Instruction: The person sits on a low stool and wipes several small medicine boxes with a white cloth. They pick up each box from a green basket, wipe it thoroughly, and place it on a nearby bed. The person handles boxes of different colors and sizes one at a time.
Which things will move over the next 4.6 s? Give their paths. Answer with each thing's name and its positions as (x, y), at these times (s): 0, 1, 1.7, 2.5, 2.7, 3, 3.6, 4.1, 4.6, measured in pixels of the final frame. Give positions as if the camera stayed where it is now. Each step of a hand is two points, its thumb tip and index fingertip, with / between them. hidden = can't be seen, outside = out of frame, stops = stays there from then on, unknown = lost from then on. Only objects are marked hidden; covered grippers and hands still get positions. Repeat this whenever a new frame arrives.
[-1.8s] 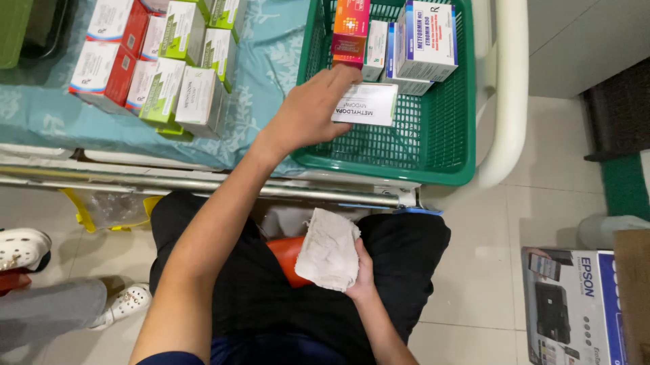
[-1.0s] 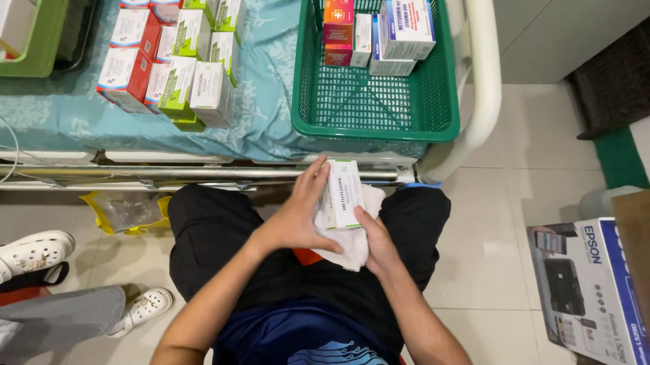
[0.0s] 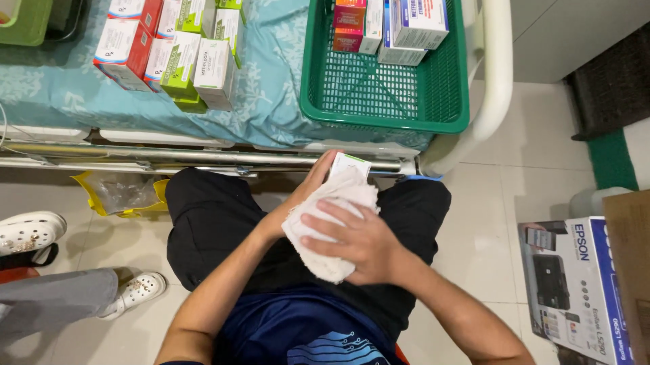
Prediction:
white cloth: (327, 225) (352, 176) (351, 213) (379, 166) (381, 176) (395, 175) (371, 157) (337, 180) (368, 145)
white and lime Methyldopa box: (343, 180) (342, 204) (331, 168) (346, 199) (337, 180) (344, 175) (341, 168) (316, 140) (331, 170)
left hand: (345, 208)/(335, 152) (346, 238)/(347, 167) (343, 214)/(313, 130) (347, 252)/(340, 160) (315, 217)/(325, 156) (303, 180)/(314, 147) (345, 163)/(317, 118) (311, 133)/(304, 108) (332, 157)/(319, 124)
right hand: (324, 267)/(299, 241) (338, 212)/(338, 168) (360, 234)/(357, 200) (372, 170)/(371, 150) (377, 185)/(376, 158) (366, 190)/(389, 144) (372, 153)/(361, 124) (328, 208)/(331, 150) (356, 142)/(352, 142)

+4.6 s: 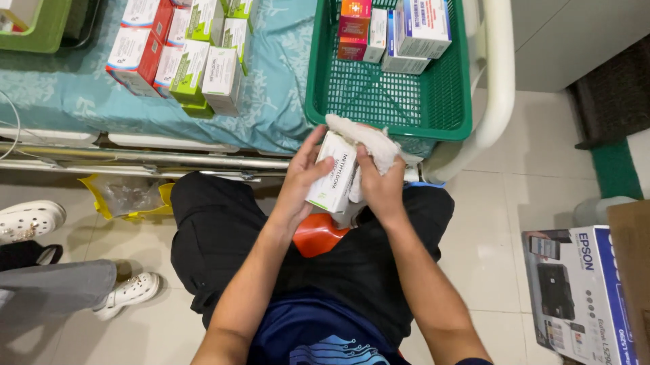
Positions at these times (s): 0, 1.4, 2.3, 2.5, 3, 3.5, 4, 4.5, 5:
white cloth: (370, 148) (374, 190) (349, 155) (347, 192) (373, 167) (379, 139) (370, 187) (384, 156) (372, 194)
white and lime Methyldopa box: (333, 172) (318, 135) (357, 195) (343, 159) (343, 171) (366, 183) (343, 167) (362, 189) (344, 174)
left hand: (334, 160)/(322, 128) (330, 171)/(285, 107) (356, 231)/(315, 131) (351, 220)/(308, 126) (351, 208)/(322, 127) (366, 230)/(350, 145) (353, 212)/(340, 125) (369, 236)/(362, 172) (364, 232)/(353, 142)
right hand: (358, 145)/(354, 145) (406, 167)/(390, 165) (350, 178)/(335, 145) (330, 231)/(316, 212) (367, 171)/(377, 135) (400, 153)/(372, 148) (350, 186)/(343, 179) (381, 175)/(357, 175) (362, 184)/(350, 182)

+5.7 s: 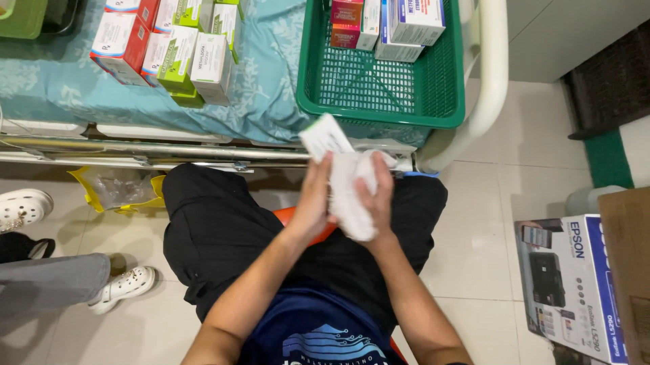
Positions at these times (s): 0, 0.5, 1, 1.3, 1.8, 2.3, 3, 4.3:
white cloth: (354, 191) (400, 151) (375, 195) (336, 214) (329, 219) (326, 218) (326, 219) (332, 225)
white and lime Methyldopa box: (327, 144) (353, 198) (290, 148) (268, 113) (268, 77) (267, 86) (263, 88) (212, 54)
left hand: (326, 156)/(329, 150) (355, 196)/(361, 174) (284, 147)/(288, 139) (269, 108)/(263, 105) (289, 95)/(252, 66) (257, 98)/(258, 85) (257, 116)/(240, 76) (230, 47)/(190, 46)
right hand: (359, 186)/(374, 159) (405, 157)/(397, 142) (382, 184)/(385, 172) (341, 197)/(342, 196) (337, 203)/(330, 203) (333, 203)/(326, 204) (332, 202)/(325, 204) (339, 209)/(331, 211)

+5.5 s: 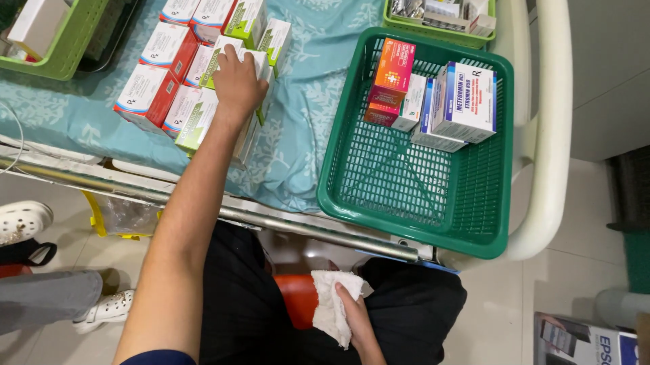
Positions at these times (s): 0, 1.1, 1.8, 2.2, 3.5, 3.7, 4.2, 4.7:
white cloth: (333, 303) (328, 300) (327, 298) (328, 296) (387, 288) (429, 279) (350, 282) (370, 244)
white box with teal stripe: (410, 101) (410, 101) (412, 107) (410, 128) (410, 205) (396, 330) (356, 274) (337, 247)
left hand: (259, 79)/(246, 61) (403, 130)/(400, 123) (399, 110)/(395, 101) (392, 135)/(391, 134) (383, 224)/(421, 151) (358, 317)/(415, 247) (290, 259)/(347, 230) (318, 236)/(345, 215)
right hand: (340, 288)/(335, 286) (334, 285)/(326, 287) (332, 284)/(323, 283) (331, 282)/(324, 281) (425, 288)/(405, 269) (454, 304)/(436, 265) (315, 314)/(334, 272) (346, 263)/(361, 228)

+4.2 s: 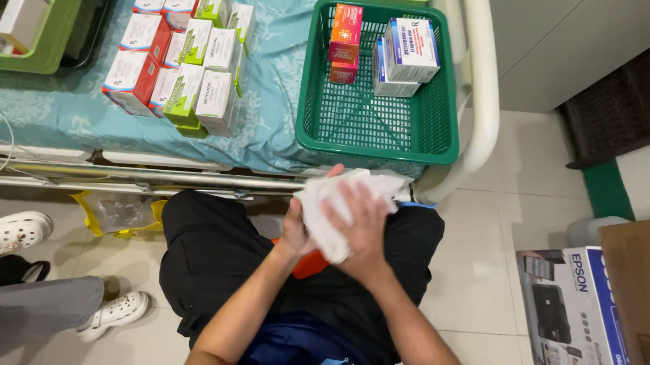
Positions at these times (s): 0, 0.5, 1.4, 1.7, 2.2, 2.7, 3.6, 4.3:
white cloth: (340, 208) (350, 165) (352, 133) (336, 140) (348, 123) (346, 125) (374, 115) (400, 128)
white box with teal stripe: (343, 190) (326, 191) (324, 157) (323, 152) (321, 144) (321, 143) (338, 142) (355, 134)
left hand: (288, 201)/(332, 179) (309, 194)/(330, 176) (306, 152)/(327, 138) (303, 140)/(330, 130) (300, 137)/(326, 126) (300, 133)/(326, 122) (310, 137)/(339, 117) (326, 137)/(327, 120)
right hand: (315, 241)/(325, 200) (333, 184)/(341, 155) (334, 141)/(348, 118) (315, 152)/(323, 123) (334, 136)/(344, 108) (331, 140)/(338, 109) (358, 121)/(370, 99) (378, 135)/(399, 121)

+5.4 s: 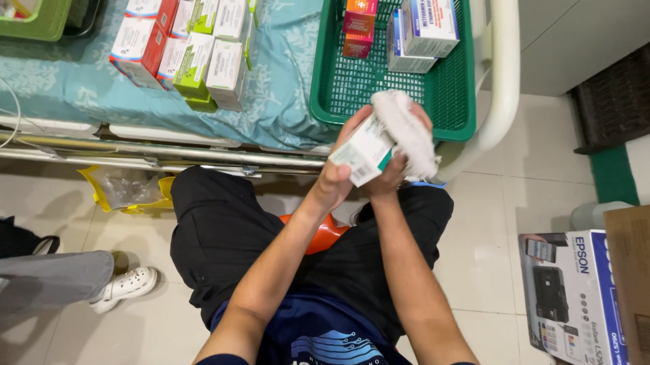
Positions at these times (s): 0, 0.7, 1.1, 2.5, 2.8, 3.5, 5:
white cloth: (406, 132) (399, 153) (386, 145) (364, 143) (404, 140) (372, 169) (390, 167)
white box with teal stripe: (364, 150) (354, 136) (347, 146) (330, 160) (355, 139) (339, 136) (361, 134)
left hand: (345, 172)/(365, 106) (323, 126)/(328, 105) (320, 120)/(340, 102) (304, 149)/(345, 128) (317, 175)/(348, 109) (365, 181)/(323, 99) (363, 187)/(323, 99)
right hand: (399, 146)/(415, 110) (371, 154)/(398, 136) (367, 172)/(363, 159) (345, 155)/(355, 131) (391, 157)/(380, 134) (371, 182)/(373, 153) (405, 153)/(383, 142)

